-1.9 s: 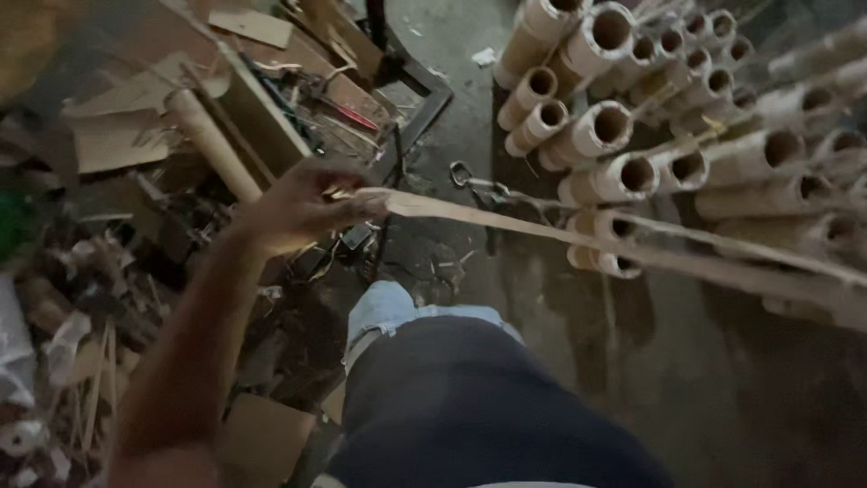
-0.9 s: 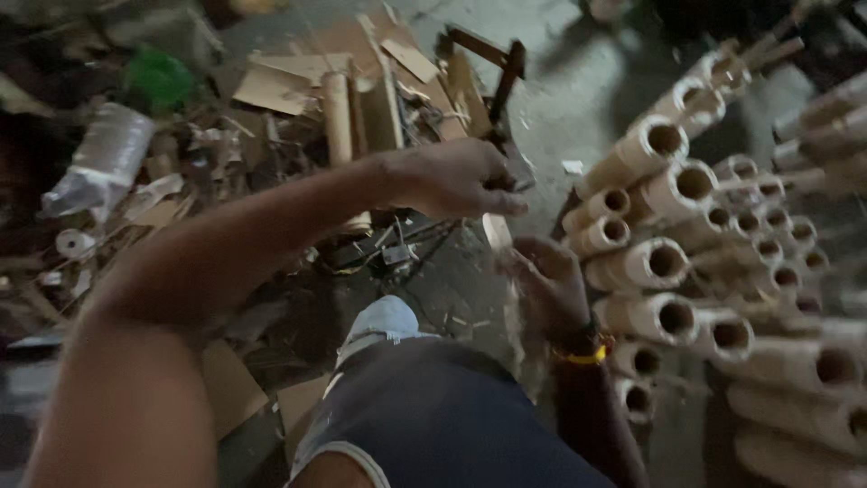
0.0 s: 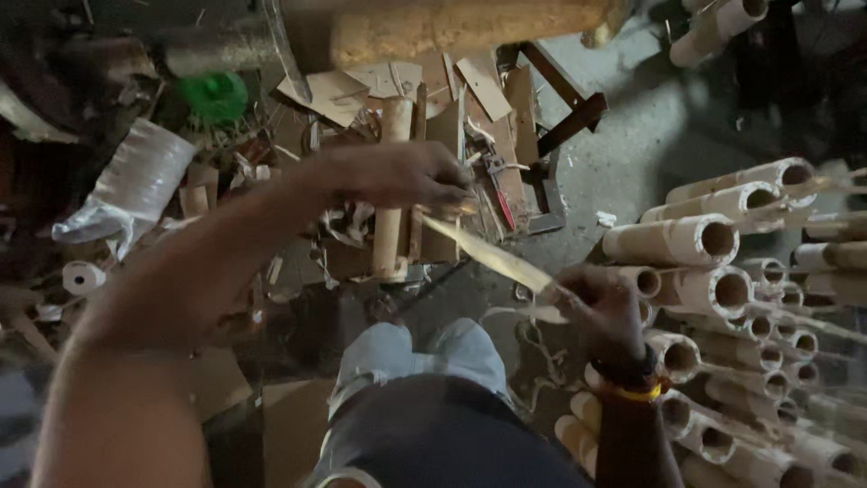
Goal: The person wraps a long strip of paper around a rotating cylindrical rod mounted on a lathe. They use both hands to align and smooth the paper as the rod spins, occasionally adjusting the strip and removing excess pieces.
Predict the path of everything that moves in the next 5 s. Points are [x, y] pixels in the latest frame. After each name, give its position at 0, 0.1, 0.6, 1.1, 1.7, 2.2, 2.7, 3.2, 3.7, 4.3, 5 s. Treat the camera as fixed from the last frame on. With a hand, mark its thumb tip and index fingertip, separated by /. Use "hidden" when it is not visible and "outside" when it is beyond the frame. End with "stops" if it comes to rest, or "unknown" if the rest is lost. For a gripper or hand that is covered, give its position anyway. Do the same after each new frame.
long pale paper strip: [494, 258] [493, 250] [521, 188] [466, 129] [453, 100] [455, 98] [469, 68] [470, 73] [460, 52] [469, 63] [431, 91]
left hand: [460, 200]/[446, 211] [444, 191]/[432, 202] [507, 174]/[510, 183] [418, 32]/[412, 38] [425, 86]/[375, 66] [392, 77]/[410, 72] [425, 118]/[426, 113] [406, 91]/[424, 106] [461, 132]/[462, 122] [438, 12]/[428, 0] outside
right hand: [554, 293]/[552, 296] [547, 280]/[546, 282] [539, 200]/[535, 199] [529, 211]/[520, 213] [497, 192]/[490, 207] [490, 168]/[479, 178] [494, 115]/[489, 134] [492, 125]/[486, 147] [480, 91]/[470, 114] [498, 135]/[483, 149] [434, 201]/[425, 221]

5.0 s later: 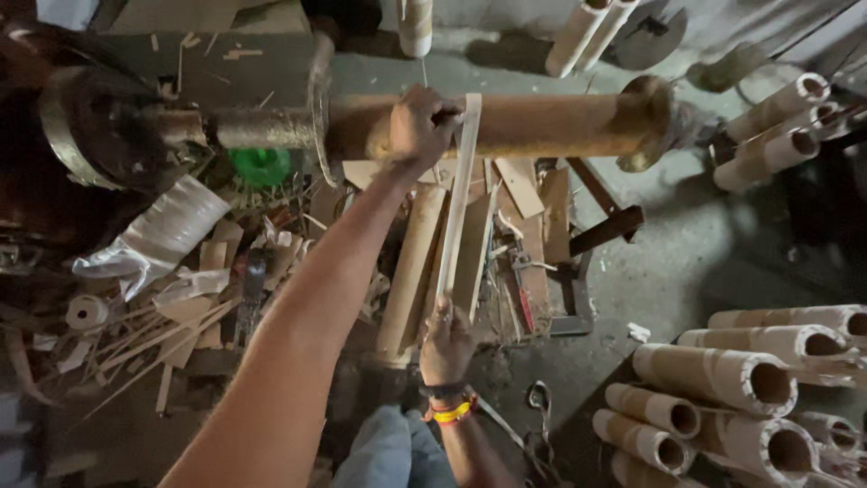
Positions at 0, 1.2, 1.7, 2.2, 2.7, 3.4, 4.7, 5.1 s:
long pale paper strip: [459, 197] [516, 356] [527, 200] [488, 202] [507, 214] [487, 203] [495, 205] [469, 208]
left hand: [457, 115]/[456, 109] [531, 331]/[548, 329] [450, 92]/[455, 92] [456, 119]/[446, 95] [472, 163]/[475, 164] [470, 203]/[457, 201] [472, 114]/[461, 107] [463, 114]/[454, 109]
right hand: [447, 301]/[435, 318] [554, 366]/[554, 389] [684, 366]/[653, 379] [539, 307]/[525, 338] [561, 325]/[546, 344] [504, 311]/[494, 329] [527, 315]/[516, 328] [473, 343]/[459, 361]

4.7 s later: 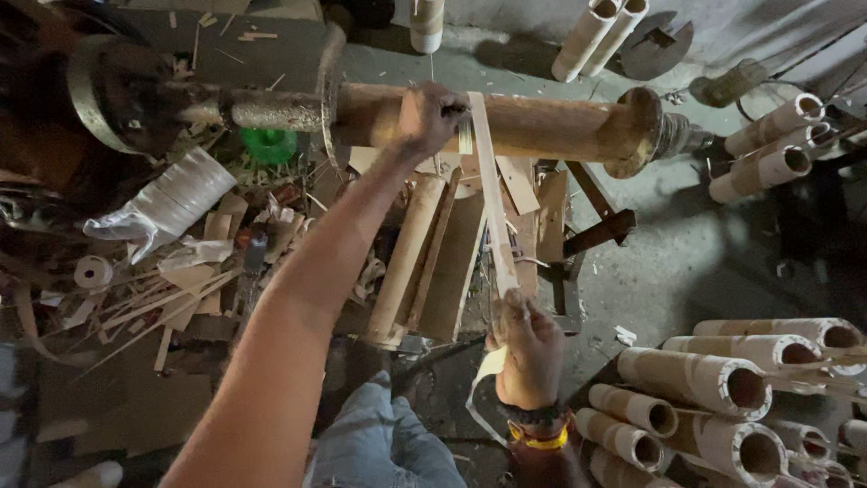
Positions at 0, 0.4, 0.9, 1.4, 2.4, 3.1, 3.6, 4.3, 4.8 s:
long pale paper strip: [492, 197] [468, 198] [464, 169] [467, 142] [474, 169] [440, 175] [448, 177] [481, 163] [483, 165]
wide split cardboard sleeve: [451, 260] [451, 260] [451, 260] [451, 260] [451, 260] [469, 256] [502, 236] [471, 202] [463, 212]
left hand: [477, 110]/[466, 104] [468, 110]/[460, 104] [474, 71]/[459, 53] [465, 172]/[464, 182] [456, 245]/[454, 252] [441, 263]/[440, 272] [449, 258]/[451, 262] [473, 259]/[472, 255] [470, 255]/[472, 251]
right hand: [514, 298]/[502, 309] [462, 325]/[448, 341] [451, 271]/[442, 289] [455, 238]/[450, 251] [445, 323]/[439, 330] [471, 287]/[466, 287] [517, 254]/[515, 258] [419, 270]/[398, 254] [477, 232]/[471, 216]

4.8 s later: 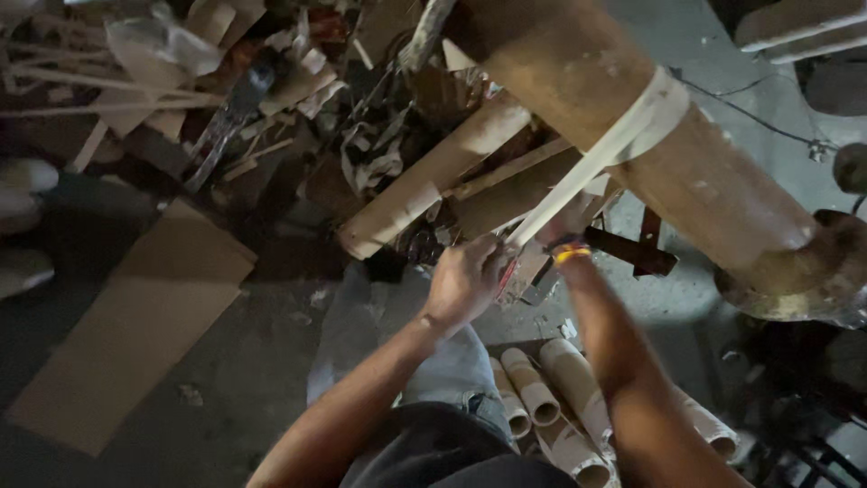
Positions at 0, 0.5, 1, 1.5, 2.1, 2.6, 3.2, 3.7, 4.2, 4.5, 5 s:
long pale paper strip: [596, 160] [576, 151] [586, 139] [595, 137] [585, 143] [578, 139] [559, 135] [571, 120] [584, 117] [583, 122] [576, 122]
wide split cardboard sleeve: [528, 192] [581, 258] [644, 197] [650, 136] [654, 136] [662, 145] [667, 148] [663, 127] [670, 117] [655, 110] [652, 106]
left hand: [501, 252]/[508, 246] [500, 248]/[504, 248] [519, 222]/[519, 218] [536, 217]/[524, 232] [520, 221]/[516, 237] [503, 231]/[505, 223] [485, 229]/[483, 231] [501, 198]/[501, 201] [511, 195]/[511, 197] [509, 205]/[503, 214] [509, 208]/[507, 221]
right hand: [524, 201]/[531, 179] [583, 259]/[587, 243] [647, 179]/[666, 171] [660, 114]/[695, 88] [670, 98]/[707, 48] [637, 118]/[695, 69] [642, 110]/[691, 68] [630, 106]/[697, 47] [645, 93]/[703, 40] [636, 96]/[678, 45] [640, 95]/[669, 45]

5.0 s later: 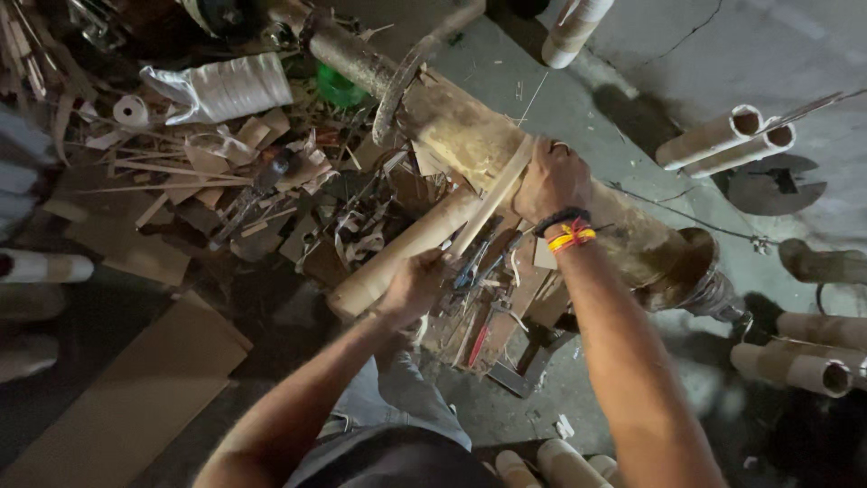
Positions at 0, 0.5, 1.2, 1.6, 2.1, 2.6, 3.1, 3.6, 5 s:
long pale paper strip: [492, 198] [505, 205] [497, 200] [505, 190] [513, 180] [510, 179] [497, 189] [511, 215] [522, 223]
wide split cardboard sleeve: [535, 183] [537, 179] [535, 179] [534, 173] [534, 176] [526, 176] [516, 176] [534, 195] [534, 195]
narrow cardboard half-tube: [404, 252] [404, 252] [404, 252] [404, 252] [404, 252] [404, 252] [404, 252] [404, 252] [452, 313]
brown cylindrical lathe rod with flanges: [538, 184] [538, 184] [538, 184] [536, 174] [535, 178] [528, 178] [518, 183] [535, 201] [535, 201]
left hand: [451, 261]/[453, 274] [455, 271]/[455, 269] [442, 259]/[443, 270] [459, 237]/[460, 241] [488, 209]/[486, 211] [496, 206]/[490, 216] [469, 232]/[463, 243] [467, 292]/[468, 294] [477, 292]/[479, 292]
right hand: [531, 179]/[540, 148] [548, 226]/[579, 156] [545, 211]/[563, 155] [529, 210]/[564, 153] [530, 196]/[563, 143] [555, 181]/[573, 174] [551, 182]/[570, 176] [421, 262]/[409, 231] [437, 313]/[446, 297]

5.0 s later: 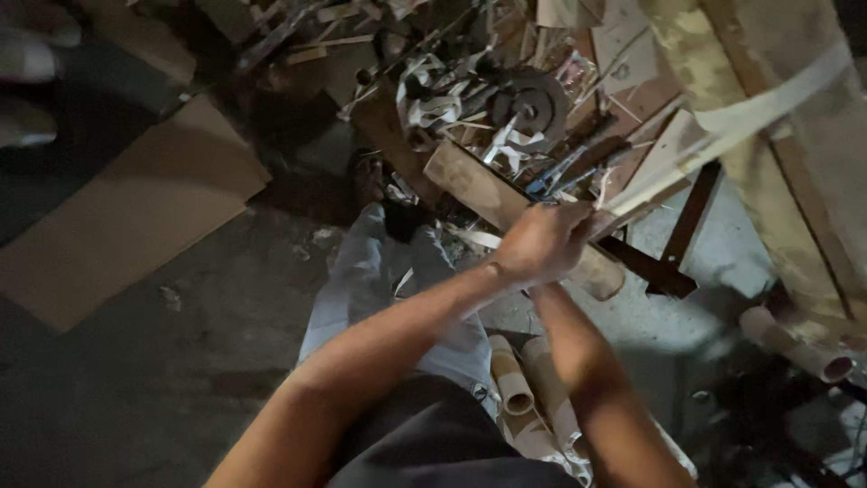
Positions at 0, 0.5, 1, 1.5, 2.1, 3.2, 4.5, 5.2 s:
long pale paper strip: [704, 152] [676, 145] [647, 120] [673, 105] [686, 110] [676, 112] [640, 90] [660, 91]
narrow cardboard half-tube: [522, 220] [506, 244] [528, 270] [638, 421] [636, 315] [735, 148] [674, 146] [741, 151]
left hand: [590, 225]/[590, 223] [581, 218]/[567, 226] [557, 198]/[542, 206] [576, 176]/[572, 172] [598, 169]/[584, 170] [579, 181]/[567, 190] [578, 147]/[569, 147] [576, 153]/[571, 151]
right hand: [505, 216]/[519, 199] [546, 201]/[532, 191] [532, 211]/[516, 205] [580, 437]/[587, 446] [621, 286]/[630, 287] [733, 93]/[801, 90] [723, 219]/[707, 180] [690, 128]/[831, 105]

